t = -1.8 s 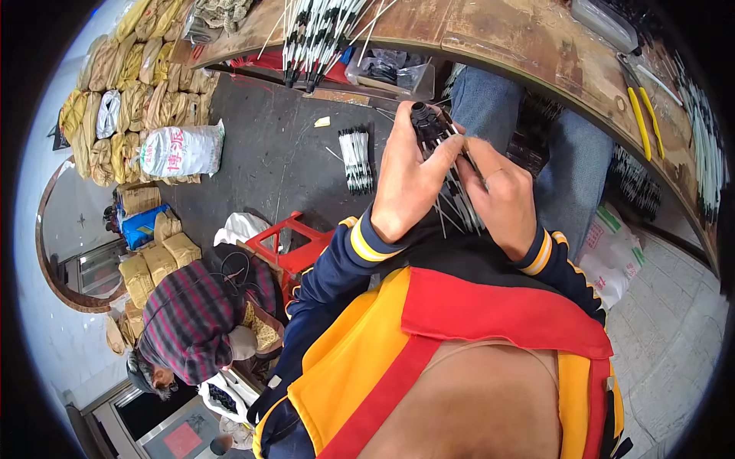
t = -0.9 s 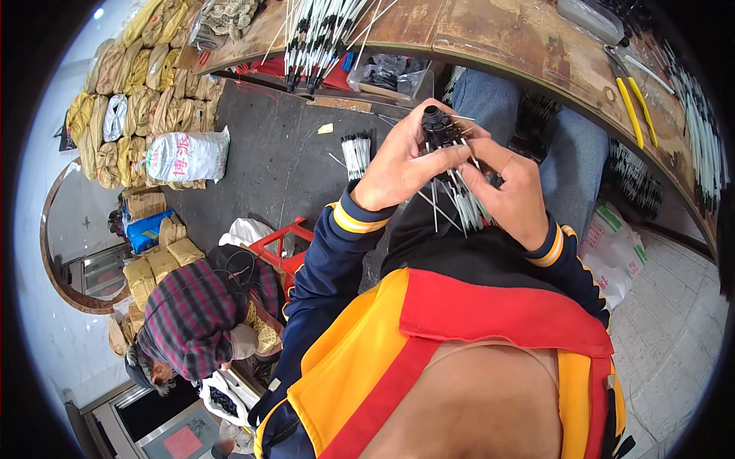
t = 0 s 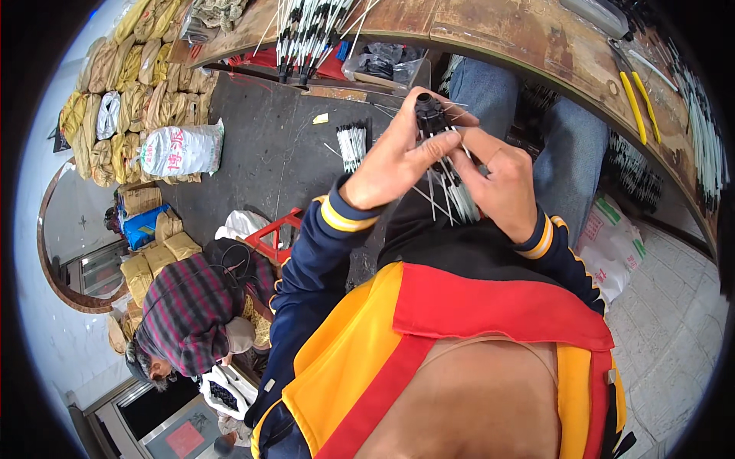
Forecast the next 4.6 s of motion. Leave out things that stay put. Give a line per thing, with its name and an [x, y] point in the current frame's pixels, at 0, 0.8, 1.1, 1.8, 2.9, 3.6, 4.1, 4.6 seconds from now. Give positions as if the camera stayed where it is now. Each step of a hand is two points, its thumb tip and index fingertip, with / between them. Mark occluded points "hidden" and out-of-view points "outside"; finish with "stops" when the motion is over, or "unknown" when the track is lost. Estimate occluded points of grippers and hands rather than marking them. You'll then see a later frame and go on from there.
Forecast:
white and black umbrella rib assembly: [442, 158] [444, 161] [434, 168] [432, 174] [435, 168] [452, 167] [464, 169] [467, 169]
yellow-handled pliers: [633, 87] [633, 87] [633, 87] [633, 87] [633, 87] [633, 87] [628, 79] [569, 140]
left hand: [460, 137]/[454, 112] [452, 136]/[449, 118] [442, 150]/[438, 126] [445, 164]/[439, 136] [451, 138]/[453, 132] [475, 140]/[474, 136] [461, 158]/[464, 156] [490, 165]/[489, 160]
right hand: [457, 153]/[462, 148] [466, 165]/[460, 149] [462, 168]/[454, 155] [454, 165]/[447, 148] [459, 161]/[451, 144] [471, 164]/[469, 147] [632, 106]/[652, 93] [562, 147]/[547, 109]

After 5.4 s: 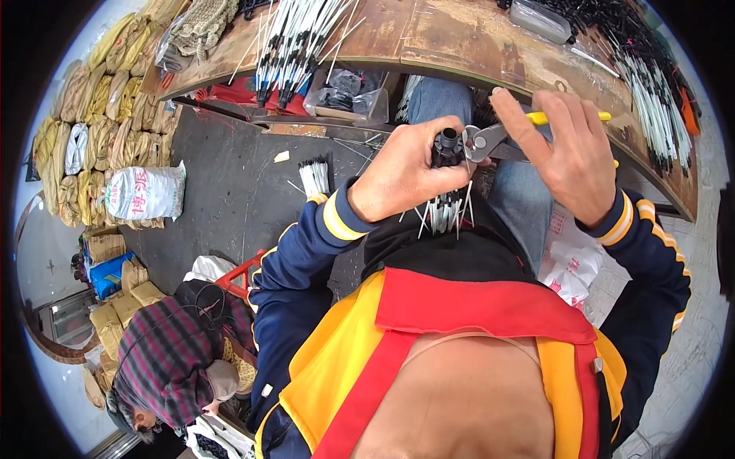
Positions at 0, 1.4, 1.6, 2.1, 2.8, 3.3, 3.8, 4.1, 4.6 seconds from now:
white and black umbrella rib assembly: [446, 184] [457, 187] [466, 193] [477, 212] [469, 196] [469, 197] [475, 191] [467, 182] [452, 179]
yellow-handled pliers: [528, 135] [549, 144] [558, 164] [551, 199] [550, 207] [561, 201] [571, 198] [540, 185] [528, 185]
left hand: [464, 171]/[467, 159] [478, 172]/[471, 158] [485, 187]/[484, 172] [483, 220]/[492, 167] [484, 205]/[493, 171] [486, 202]/[495, 181] [490, 198]/[497, 178] [492, 185]/[495, 153] [477, 183]/[471, 154]
right hand: [544, 134]/[502, 92] [546, 144]/[519, 105] [547, 165]/[533, 131] [556, 221]/[552, 163] [543, 261]/[521, 228] [549, 183]/[550, 252] [556, 202]/[550, 223] [526, 213]/[519, 212] [520, 201]/[505, 181]

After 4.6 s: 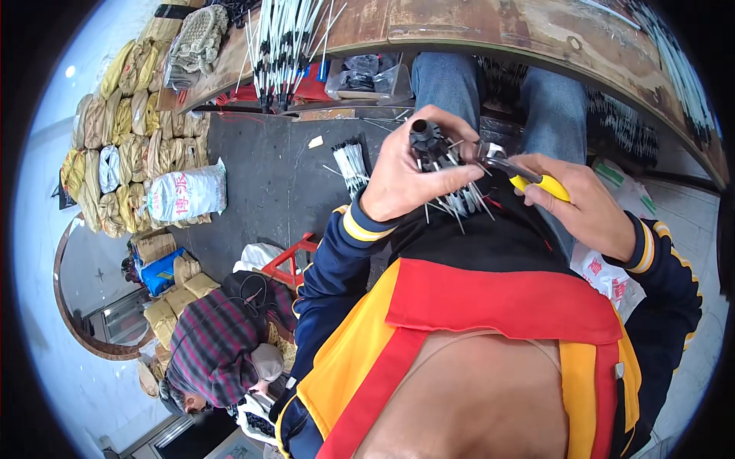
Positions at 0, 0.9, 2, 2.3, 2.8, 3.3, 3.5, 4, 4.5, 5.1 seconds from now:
white and black umbrella rib assembly: [444, 170] [456, 169] [447, 171] [452, 175] [456, 171] [453, 161] [451, 154] [444, 160] [432, 152] [405, 163]
yellow-handled pliers: [523, 176] [533, 194] [533, 178] [530, 174] [532, 168] [527, 162] [521, 137] [517, 173] [506, 170] [449, 165]
left hand: [474, 172]/[464, 139] [487, 168]/[480, 140] [476, 181]/[488, 149] [477, 184]/[491, 154] [479, 180]/[485, 148] [492, 188]/[498, 121] [492, 163]/[492, 111] [481, 185]/[498, 127] [461, 183]/[481, 123] [434, 175]/[440, 137]
right hand: [529, 186]/[514, 162] [542, 204]/[530, 200] [547, 190]/[529, 163] [545, 188]/[522, 158] [560, 178]/[530, 146] [538, 191]/[532, 132] [549, 155]/[535, 110] [533, 220]/[529, 203] [511, 225]/[517, 185] [464, 188]/[473, 191]

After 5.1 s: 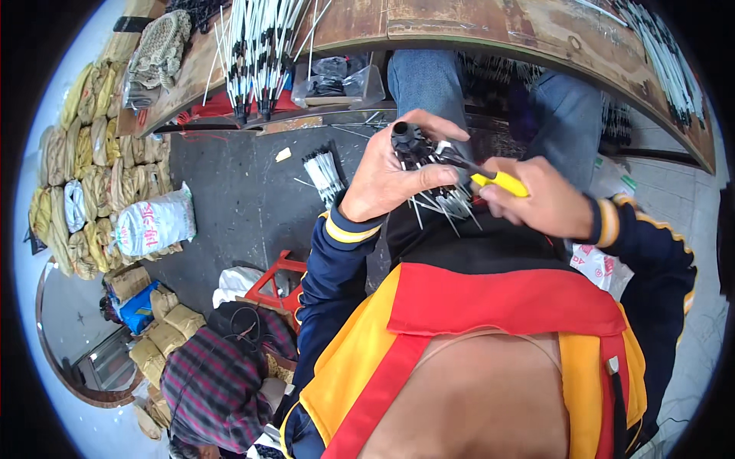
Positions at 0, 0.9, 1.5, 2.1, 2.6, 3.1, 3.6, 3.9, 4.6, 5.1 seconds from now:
white and black umbrella rib assembly: [427, 172] [466, 182] [467, 177] [365, 172] [569, 174] [500, 236] [507, 226] [507, 236] [521, 221] [506, 221]
yellow-handled pliers: [482, 173] [552, 203] [545, 189] [598, 47] [624, 62] stops
left hand: [463, 184]/[463, 141] [503, 211]/[490, 168] [506, 191]/[490, 162] [199, 155]/[231, 147] [447, 92]/[480, 104] [481, 231]/[493, 209] [493, 215]/[493, 201] [501, 218]/[494, 222] [501, 208]/[511, 206] [487, 232]/[496, 219]
right hand: [486, 194]/[491, 196] [543, 205]/[548, 235] [535, 212]/[545, 222] [586, 62]/[596, 42] [567, 189]/[581, 149] [512, 253]/[501, 216] [522, 240]/[513, 205] [523, 242]/[511, 233] [543, 223]/[529, 212] [527, 229]/[514, 215]

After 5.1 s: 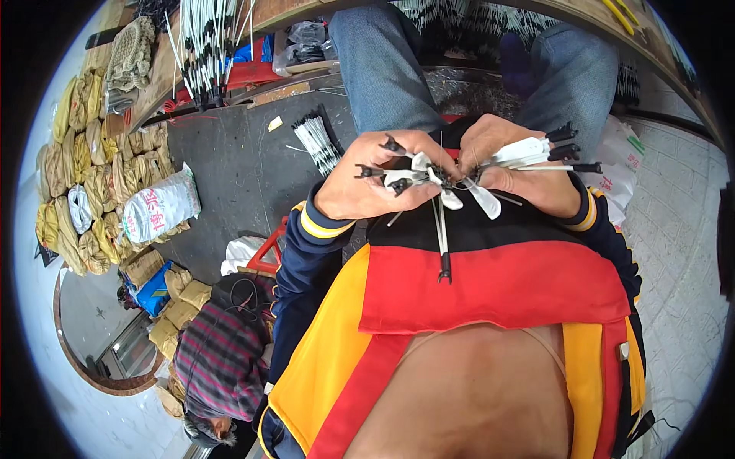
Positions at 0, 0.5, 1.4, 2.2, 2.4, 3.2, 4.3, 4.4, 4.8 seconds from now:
white and black umbrella rib assembly: [459, 179] [463, 160] [433, 101] [459, 141] [463, 166] [477, 170] [447, 149] [439, 135] [469, 192]
black plastic umbrella runner: hidden hidden hidden [439, 14] [460, 122] [474, 139] [444, 130] [436, 120] [471, 178]
left hand: [438, 193]/[447, 177] [446, 179]/[450, 164] [412, 110]/[430, 94] [444, 164]/[450, 124] [449, 184]/[449, 162] [460, 184]/[462, 164] [434, 157]/[424, 128] [431, 147]/[417, 122] [375, 202]/[435, 158]
right hand: [482, 189]/[470, 172] [485, 165]/[473, 156] unknown

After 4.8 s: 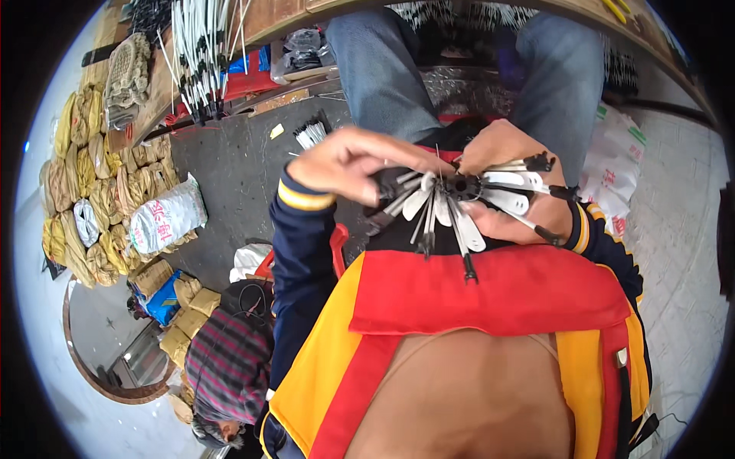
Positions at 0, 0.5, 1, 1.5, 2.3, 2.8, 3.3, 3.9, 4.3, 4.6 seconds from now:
white and black umbrella rib assembly: [463, 201] [466, 201] [484, 217] [478, 209] [456, 126] [474, 110] [501, 110] [482, 123] [463, 156] [455, 164]
black plastic umbrella runner: [464, 187] [464, 189] [487, 208] [478, 198] [458, 110] [471, 100] [497, 101] [475, 113] [458, 146] [448, 153]
left hand: [372, 215]/[429, 169] [440, 191]/[451, 176] [462, 200]/[461, 178] [453, 186]/[452, 175] [428, 175]/[411, 131] [443, 126]/[430, 95] [493, 113]/[488, 80] [480, 137]/[474, 107] [461, 163]/[448, 138] [457, 164]/[448, 139]
right hand: [471, 206]/[466, 177] [474, 205]/[469, 177] [502, 218]/[496, 191] [482, 212]/[481, 185] [468, 108]/[462, 78] [475, 119]/[474, 89] [504, 125]/[506, 84] [504, 115]/[485, 118] [466, 164]/[457, 157] [460, 172]/[452, 161]

